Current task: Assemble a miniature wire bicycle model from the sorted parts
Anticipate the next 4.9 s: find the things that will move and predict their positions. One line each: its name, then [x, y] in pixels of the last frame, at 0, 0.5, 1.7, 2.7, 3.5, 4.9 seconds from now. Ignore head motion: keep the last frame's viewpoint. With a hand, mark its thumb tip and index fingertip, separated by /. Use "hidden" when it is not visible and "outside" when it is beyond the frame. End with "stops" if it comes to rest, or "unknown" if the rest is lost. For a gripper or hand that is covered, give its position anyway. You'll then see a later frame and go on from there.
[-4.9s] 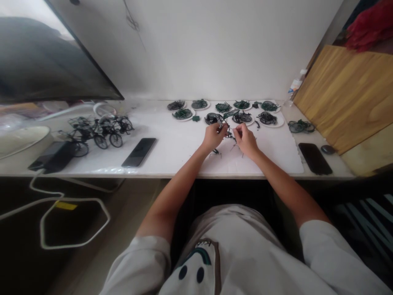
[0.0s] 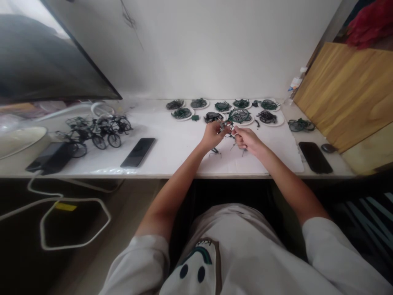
left hand: [232, 126]/[229, 130] [225, 119]/[225, 125] [227, 125]/[229, 125] [229, 129]/[230, 126] stops
right hand: [232, 123]/[234, 135] [241, 122]/[241, 129] [238, 125]/[236, 128] [240, 125]/[237, 130] [240, 125]/[236, 131] [238, 127]/[235, 135]

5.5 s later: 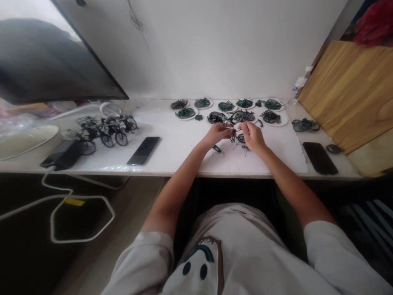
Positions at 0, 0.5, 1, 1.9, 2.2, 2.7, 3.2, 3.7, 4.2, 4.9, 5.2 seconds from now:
right hand: [243, 124]/[239, 130] [240, 125]/[245, 136] [240, 126]/[245, 134] [239, 128]/[243, 132] [240, 129]/[242, 131] [240, 132]/[241, 131] [240, 134]/[240, 131] [239, 134]/[239, 132] [237, 135]/[238, 134] stops

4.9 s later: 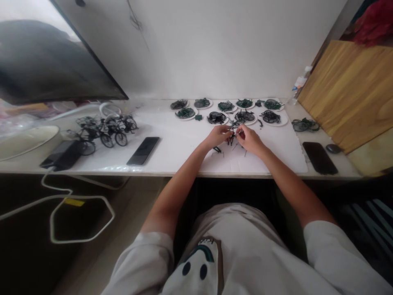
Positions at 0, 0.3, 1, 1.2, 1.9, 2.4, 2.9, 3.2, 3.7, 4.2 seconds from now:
left hand: [234, 133]/[233, 133] [233, 133]/[234, 133] [233, 130]/[231, 126] [232, 129]/[230, 125] [232, 129]/[230, 125] [232, 130]/[230, 125] [232, 130]/[230, 126] [233, 130]/[231, 126] [233, 132]/[232, 127] [235, 133]/[233, 131]

